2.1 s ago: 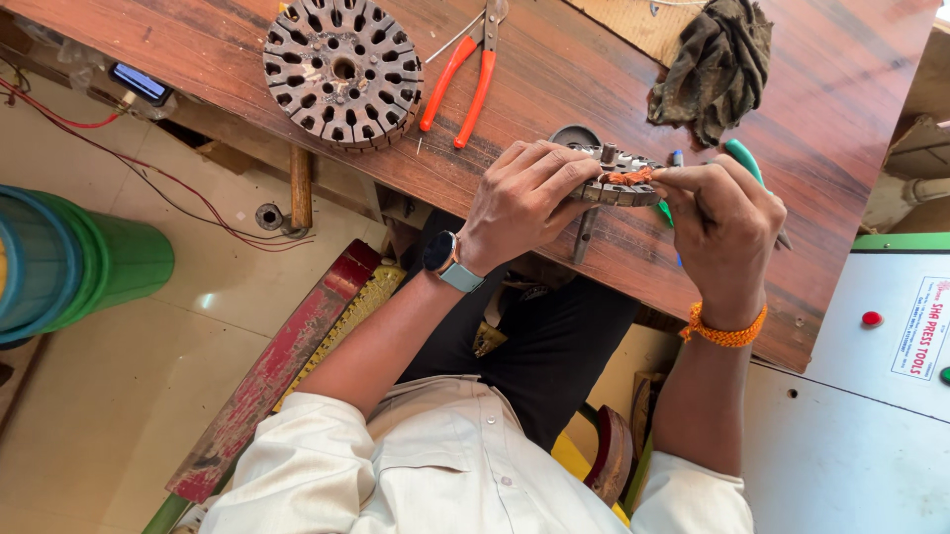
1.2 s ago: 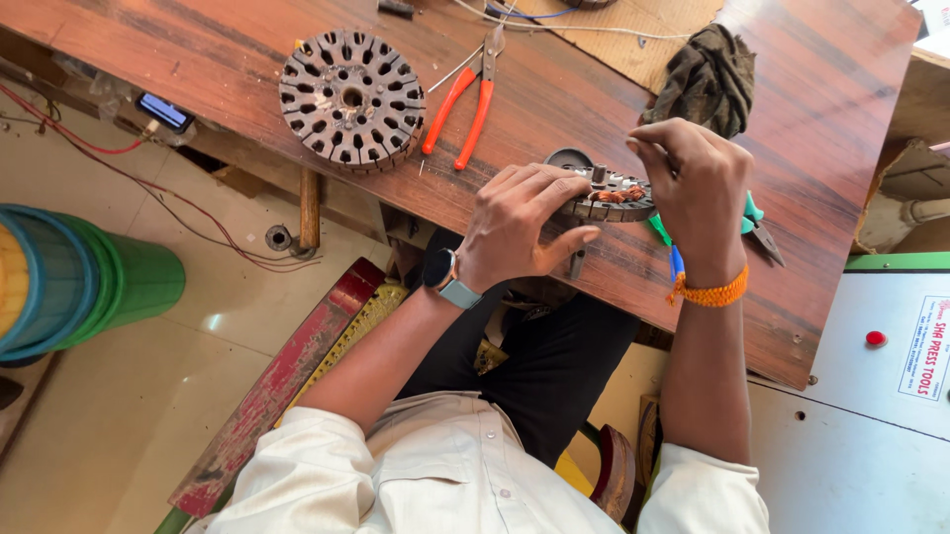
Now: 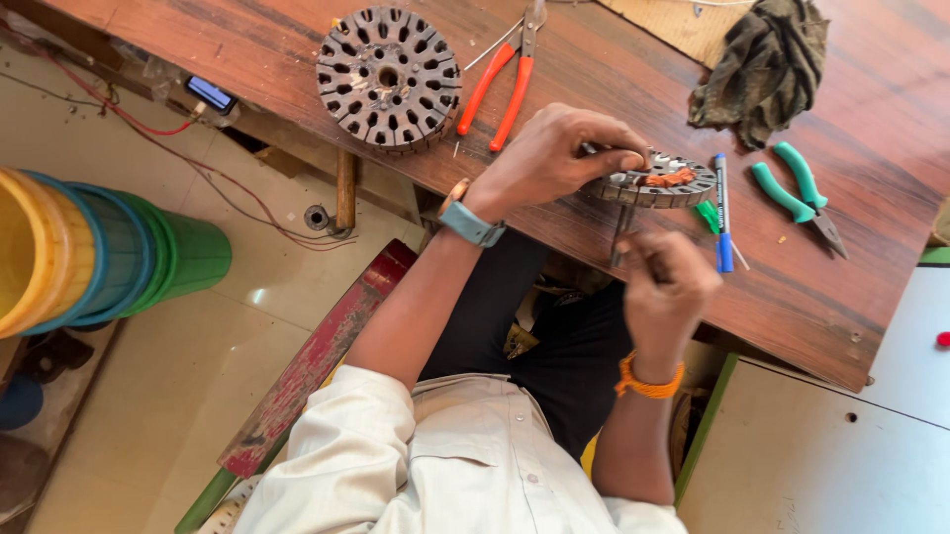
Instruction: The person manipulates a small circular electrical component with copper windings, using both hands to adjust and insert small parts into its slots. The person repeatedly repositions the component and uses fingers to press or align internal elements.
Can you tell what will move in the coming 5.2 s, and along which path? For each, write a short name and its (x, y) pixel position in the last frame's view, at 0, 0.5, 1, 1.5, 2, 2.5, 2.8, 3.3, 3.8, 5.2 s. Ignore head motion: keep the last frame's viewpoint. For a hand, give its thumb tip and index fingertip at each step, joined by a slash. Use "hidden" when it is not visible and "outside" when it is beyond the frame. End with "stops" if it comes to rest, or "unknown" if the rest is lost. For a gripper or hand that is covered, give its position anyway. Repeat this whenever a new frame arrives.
left hand: (640, 173)/(648, 158) (636, 206)/(650, 162) (636, 207)/(652, 167) (637, 208)/(654, 166) (673, 161)/(668, 145) (650, 165)/(658, 154) (655, 168)/(664, 157) (659, 220)/(681, 150) (635, 205)/(645, 169) (642, 158)/(653, 151)
right hand: (625, 238)/(631, 242) (709, 239)/(719, 243) (696, 191)/(710, 196) (709, 162)/(720, 170) (695, 143)/(708, 145) (699, 194)/(708, 197) (659, 220)/(663, 217) (634, 258)/(642, 258) (702, 204)/(713, 208) (701, 207)/(711, 208)

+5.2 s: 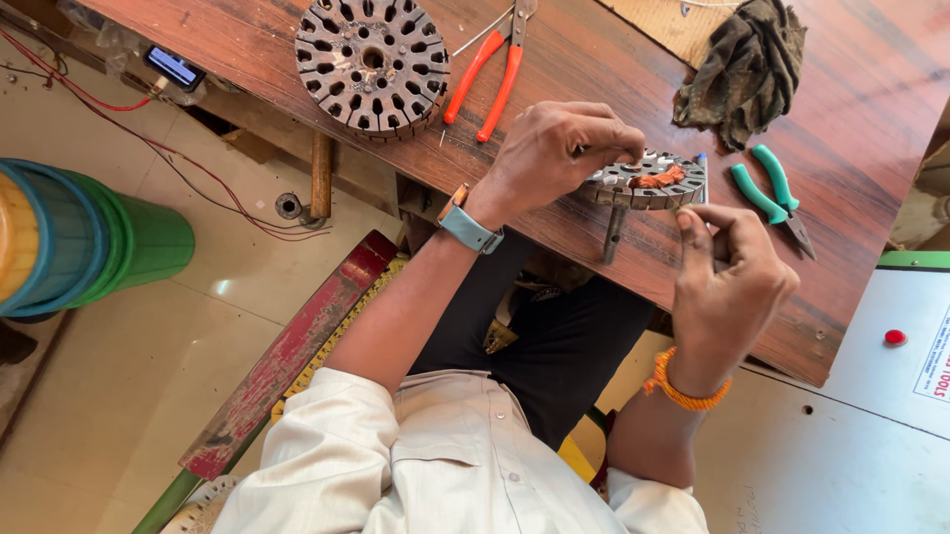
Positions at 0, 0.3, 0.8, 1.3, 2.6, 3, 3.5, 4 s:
left hand: (628, 156)/(638, 149) (635, 159)/(645, 151) (643, 210)/(650, 148) (624, 195)/(635, 154) (635, 161)/(645, 148) (635, 167)/(661, 135) (635, 174)/(647, 163) (640, 189)/(659, 146)
right hand: (684, 207)/(694, 208) (651, 233)/(653, 226) (603, 270)/(604, 263) (693, 214)/(695, 216) (673, 202)/(680, 199) (676, 203)/(678, 205) (634, 214)/(645, 215) (609, 235)/(607, 239)

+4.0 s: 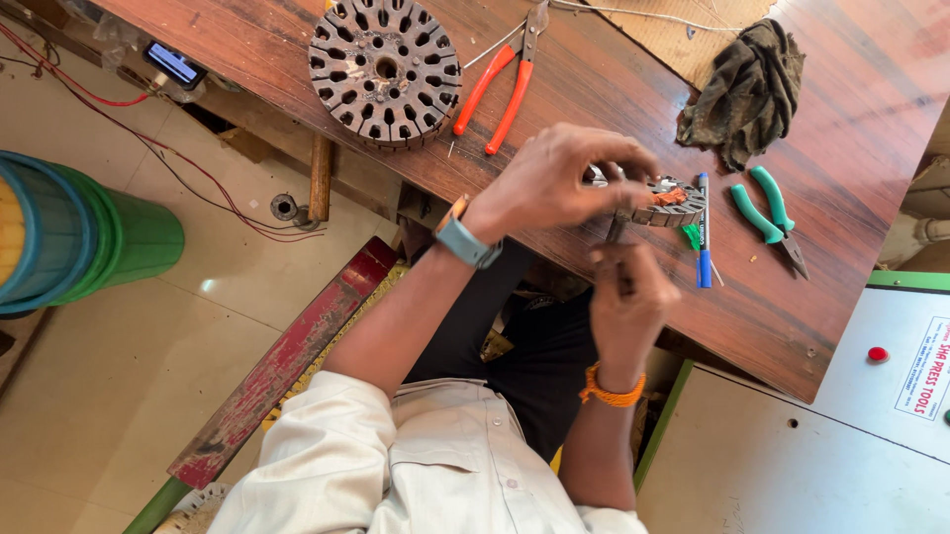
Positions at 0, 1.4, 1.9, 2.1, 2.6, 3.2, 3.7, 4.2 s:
left hand: (642, 204)/(662, 163) (673, 210)/(643, 172) (632, 184)/(644, 180) (630, 186)/(640, 182) (634, 222)/(659, 169) (631, 226)/(642, 180) (661, 184)/(660, 171) (632, 187)/(643, 179)
right hand: (608, 247)/(606, 252) (680, 134)/(686, 142) (626, 227)/(636, 226) (618, 236)/(622, 242) (653, 265)/(657, 263) (688, 155)/(696, 161) (675, 188)/(685, 187) (625, 234)/(629, 234)

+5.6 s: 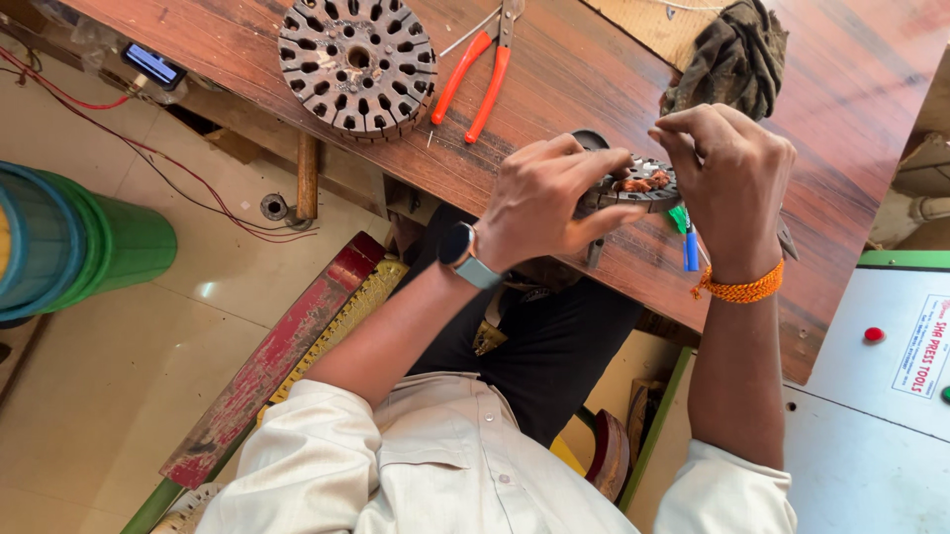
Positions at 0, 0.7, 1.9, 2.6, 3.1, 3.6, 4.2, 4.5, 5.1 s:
small slotted stator with copper windings: (626, 184) (626, 181) (632, 178) (627, 179) (628, 159) stops
left hand: (641, 211)/(632, 150) (614, 171)/(624, 163) (623, 211)/(650, 153) (606, 190)/(639, 163) (636, 166)/(624, 108) (628, 153)/(641, 138) (607, 143)/(620, 134) (614, 173)/(628, 119) (605, 184)/(615, 143)
right hand: (661, 124)/(673, 131) (619, 226)/(623, 219) (644, 259)/(650, 257) (683, 136)/(676, 131) (663, 100)/(664, 101) (625, 189)/(630, 173) (606, 197)/(604, 188) (604, 217)/(599, 211) (668, 178)/(679, 183)

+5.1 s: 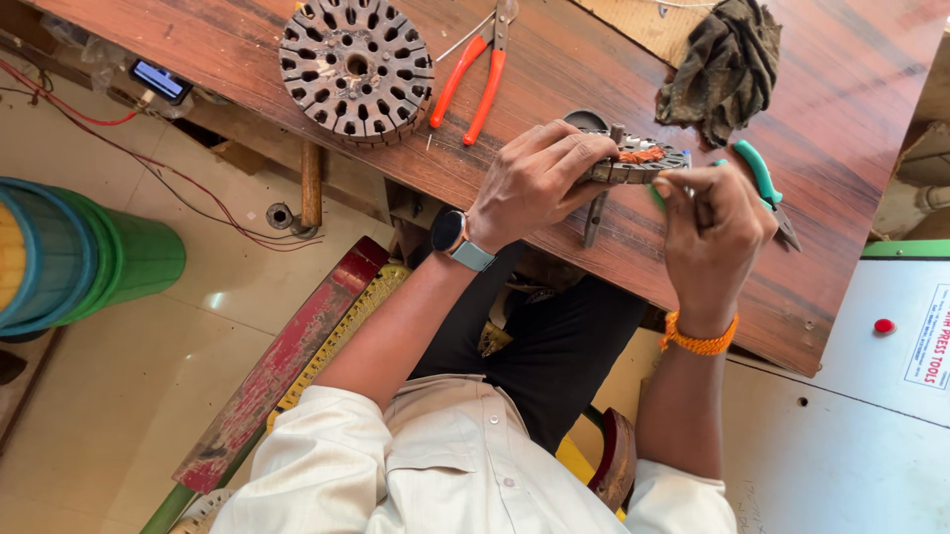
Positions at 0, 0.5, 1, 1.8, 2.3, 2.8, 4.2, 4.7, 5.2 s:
left hand: (603, 182)/(611, 141) (614, 195)/(606, 146) (628, 144)/(610, 128) (617, 147)/(618, 132) (638, 203)/(646, 130) (608, 184)/(632, 144) (610, 150)/(618, 135) (623, 201)/(645, 130) (604, 188)/(611, 142)
right hand: (666, 174)/(676, 179) (641, 116)/(657, 120) (654, 147)/(659, 147) (624, 216)/(623, 210) (620, 256)/(617, 248) (655, 169)/(667, 174) (605, 197)/(610, 196) (608, 254)/(610, 253) (674, 161)/(683, 171)

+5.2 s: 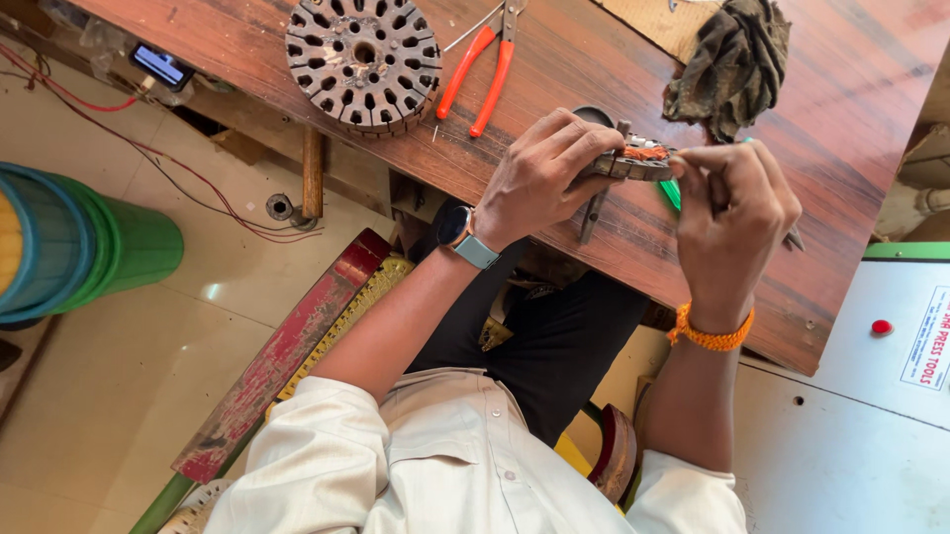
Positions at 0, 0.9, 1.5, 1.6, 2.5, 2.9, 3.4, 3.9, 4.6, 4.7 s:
left hand: (608, 183)/(618, 137) (649, 131)/(637, 118) (618, 140)/(629, 127) (626, 140)/(638, 123) (621, 189)/(648, 142) (669, 164)/(640, 133) (626, 150)/(637, 133) (633, 141)/(644, 126) (625, 187)/(638, 142) (627, 186)/(639, 141)
right hand: (680, 157)/(689, 168) (678, 121)/(683, 126) (608, 205)/(612, 206) (597, 219)/(598, 219) (695, 133)/(699, 144) (691, 102)/(689, 108) (621, 202)/(627, 192) (608, 219)/(602, 218) (689, 182)/(701, 192) (682, 162)/(695, 172)

